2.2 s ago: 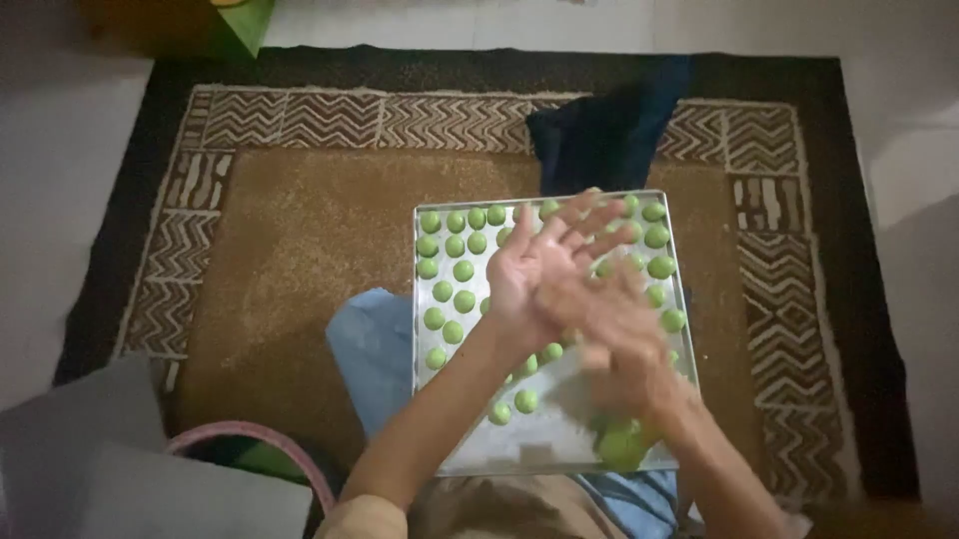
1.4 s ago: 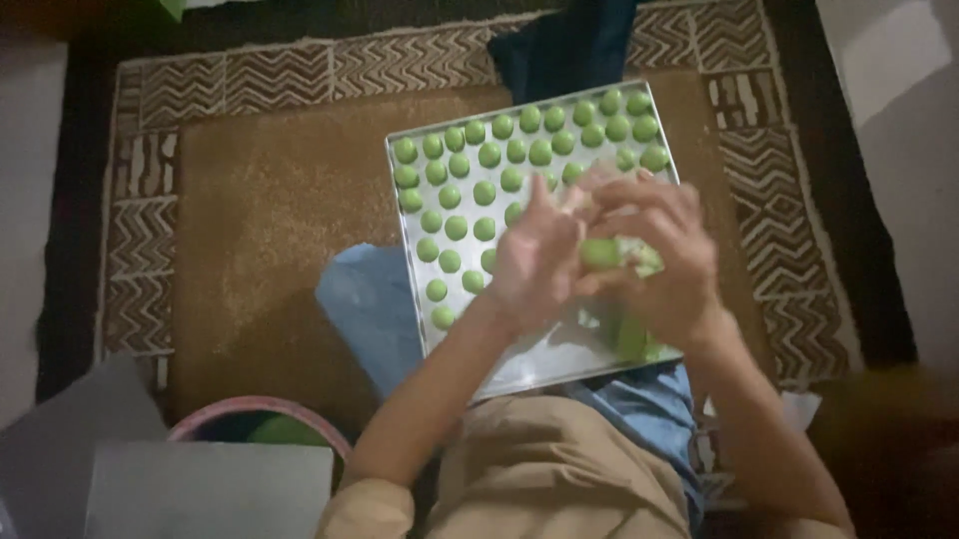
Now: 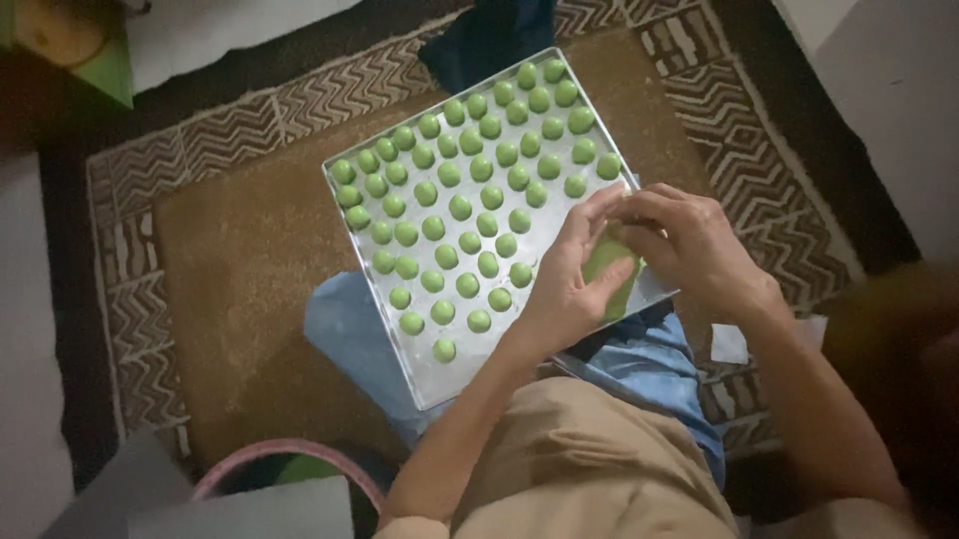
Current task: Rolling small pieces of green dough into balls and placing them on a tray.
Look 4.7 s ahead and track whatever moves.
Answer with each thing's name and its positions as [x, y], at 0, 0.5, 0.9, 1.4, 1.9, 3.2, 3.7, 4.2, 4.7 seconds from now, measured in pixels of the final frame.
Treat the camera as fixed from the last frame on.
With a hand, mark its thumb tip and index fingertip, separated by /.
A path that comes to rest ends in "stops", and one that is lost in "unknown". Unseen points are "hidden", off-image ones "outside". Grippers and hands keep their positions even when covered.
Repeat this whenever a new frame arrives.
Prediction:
small green dough ball: hidden hidden hidden [665, 196] hidden hidden [493, 243] [491, 257] [489, 272]
left hand: [637, 261]/[623, 184] [623, 272]/[618, 179] [618, 274]/[612, 185] [601, 263]/[606, 192] [606, 266]/[605, 196] [447, 167]/[512, 130] [410, 196]/[473, 147] [427, 193]/[514, 141] [407, 192]/[484, 155]
right hand: [618, 232]/[613, 220] [630, 216]/[627, 202] [647, 204]/[634, 204] [670, 189]/[653, 186] [641, 218]/[633, 194] [516, 339]/[461, 282] [514, 292]/[494, 241] [508, 317]/[475, 253] [534, 304]/[496, 283]

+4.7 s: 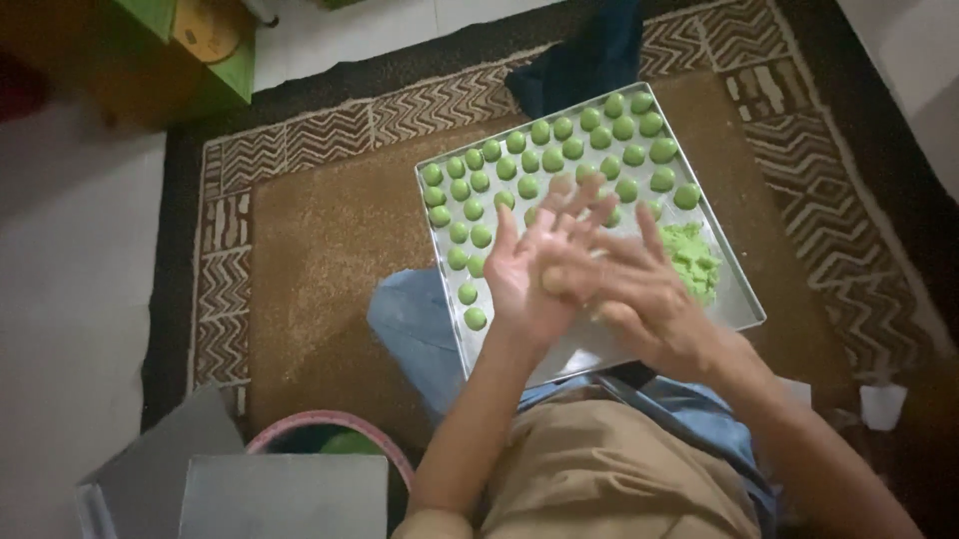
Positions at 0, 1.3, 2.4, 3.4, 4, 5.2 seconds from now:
large lump of green dough: [689, 260] [689, 260] [725, 243] [721, 243] [716, 246] [695, 257]
small green dough ball: [554, 280] [597, 255] hidden [611, 248] stops
left hand: [488, 197]/[564, 172] [469, 261]/[506, 229] [680, 289]/[689, 242] [701, 288]/[723, 256] [691, 298]/[717, 262] [463, 198]/[547, 146]
right hand: [598, 314]/[559, 291] [612, 268]/[598, 254] [716, 251]/[710, 228] [735, 220]/[722, 210] [768, 207]/[748, 199] [582, 341]/[552, 256]

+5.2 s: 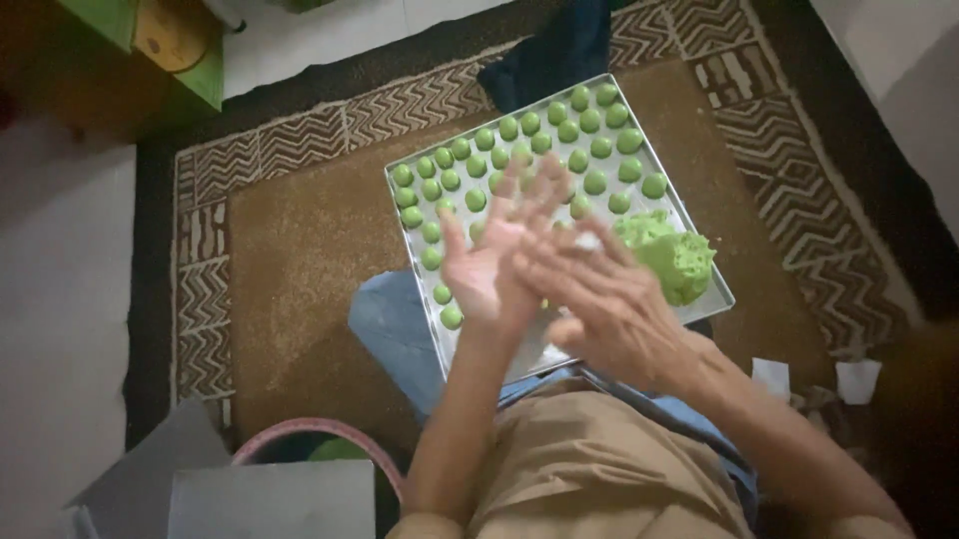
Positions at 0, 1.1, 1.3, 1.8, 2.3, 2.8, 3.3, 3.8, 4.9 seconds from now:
small green dough ball: hidden [518, 281] [521, 284] [530, 292] [512, 343] stops
left hand: [424, 207]/[508, 149] [451, 219]/[522, 177] [463, 216]/[529, 181] [504, 240]/[559, 241] [380, 266]/[412, 225] [423, 274]/[447, 238] [573, 295]/[571, 237] [677, 286]/[709, 220] [683, 267]/[696, 232]
right hand: [549, 347]/[518, 261] [541, 340]/[522, 278] [547, 332]/[496, 283] [504, 322]/[522, 266] [526, 356]/[502, 335] [511, 363]/[511, 360] [669, 272]/[701, 211] [707, 236]/[698, 220] [786, 220]/[766, 220]

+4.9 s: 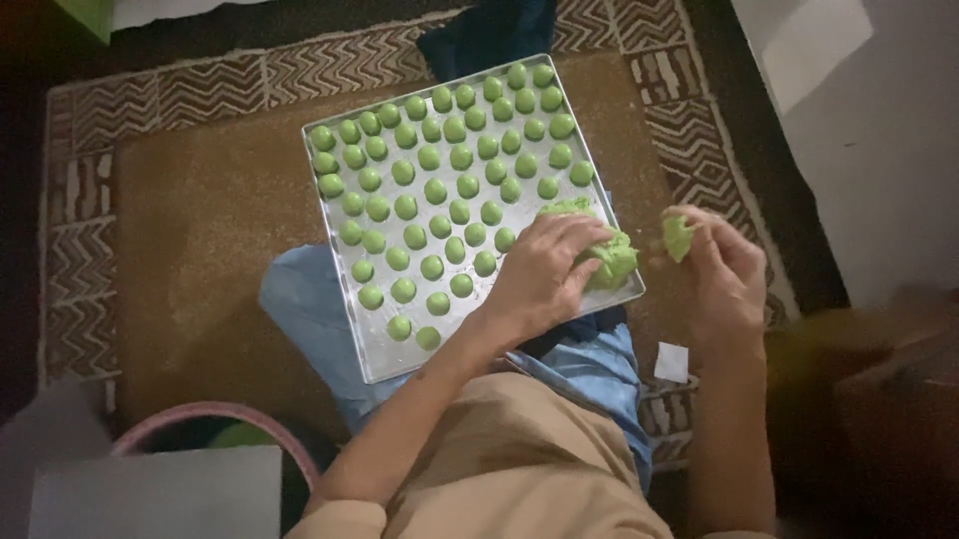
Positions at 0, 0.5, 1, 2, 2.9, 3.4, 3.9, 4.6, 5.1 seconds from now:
large lump of green dough: [598, 247] [576, 248] stops
small green dough ball: [677, 237] [608, 227] [601, 243] [645, 217] [507, 262] [495, 265] [481, 268] [451, 285] [461, 275]
left hand: [599, 264]/[612, 231] [611, 253]/[610, 195] [577, 222]/[613, 229] [558, 243]/[569, 226] [458, 191]/[526, 161] [418, 169]/[475, 126] [409, 186]/[494, 146] stops
right hand: [691, 224]/[674, 222] [624, 249]/[625, 220] [600, 247]/[610, 226] [638, 218]/[622, 220] [513, 263]/[490, 231] [488, 348]/[439, 294] [491, 331]/[467, 242] [501, 404]/[436, 315] [497, 364]/[453, 293]

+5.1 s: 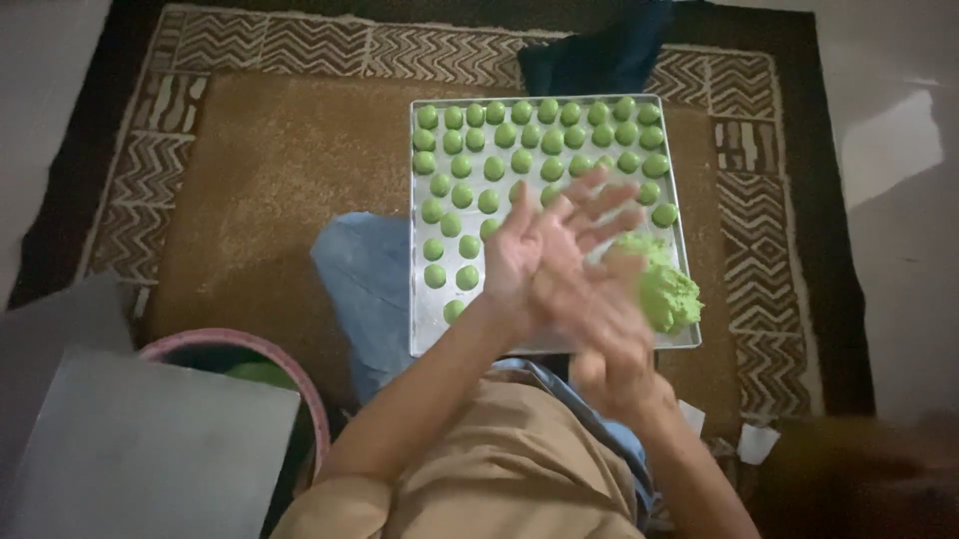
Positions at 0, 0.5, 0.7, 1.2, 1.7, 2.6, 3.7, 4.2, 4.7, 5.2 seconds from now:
large lump of green dough: [659, 284] [659, 284] [659, 284] [659, 284] [659, 284] [684, 277] [676, 275] stops
small green dough ball: [546, 278] [556, 273] [561, 281] [529, 326] stops
small green dough ball: hidden hidden hidden hidden hidden [710, 303] [684, 284] [671, 280] [663, 280] [645, 285]
left hand: [519, 178]/[604, 166] [521, 181]/[603, 182] [557, 203]/[603, 214] [479, 171]/[516, 147] [593, 231]/[608, 204] [662, 303]/[702, 278] [682, 299]/[687, 267] [663, 292]/[683, 261] [658, 279]/[681, 253] [654, 294]/[665, 282]
right hand: [575, 367]/[542, 291] [555, 301]/[551, 234] [537, 298]/[543, 227] [524, 335]/[522, 313] [625, 305]/[634, 277] [707, 310]/[716, 299] [682, 300]/[692, 285] [672, 291]/[691, 281] [654, 292]/[675, 279] [634, 297]/[658, 258]

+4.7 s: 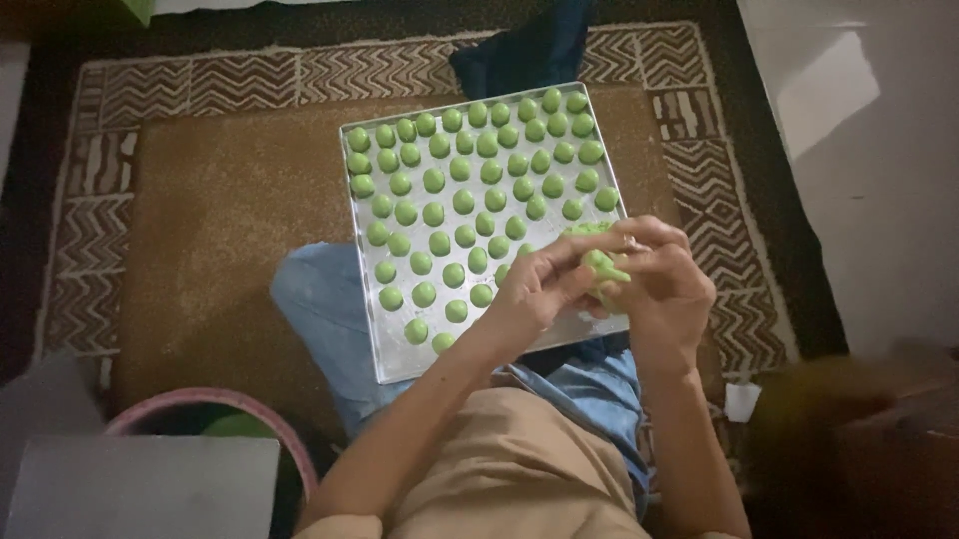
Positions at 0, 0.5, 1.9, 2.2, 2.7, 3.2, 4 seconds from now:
small green dough ball: [604, 266] [587, 275] [484, 278] [487, 280] hidden hidden [481, 298]
left hand: [599, 267]/[617, 236] [597, 282]/[609, 267] [419, 184]/[493, 152] [418, 195]/[498, 164] [457, 206]/[545, 183] [461, 190]/[527, 168] [432, 190]/[504, 161]
right hand: [597, 281]/[615, 263] [577, 290]/[594, 247] [501, 386]/[474, 299] [511, 367]/[485, 282] [490, 355]/[475, 269] [500, 412]/[460, 316] [539, 400]/[480, 324]

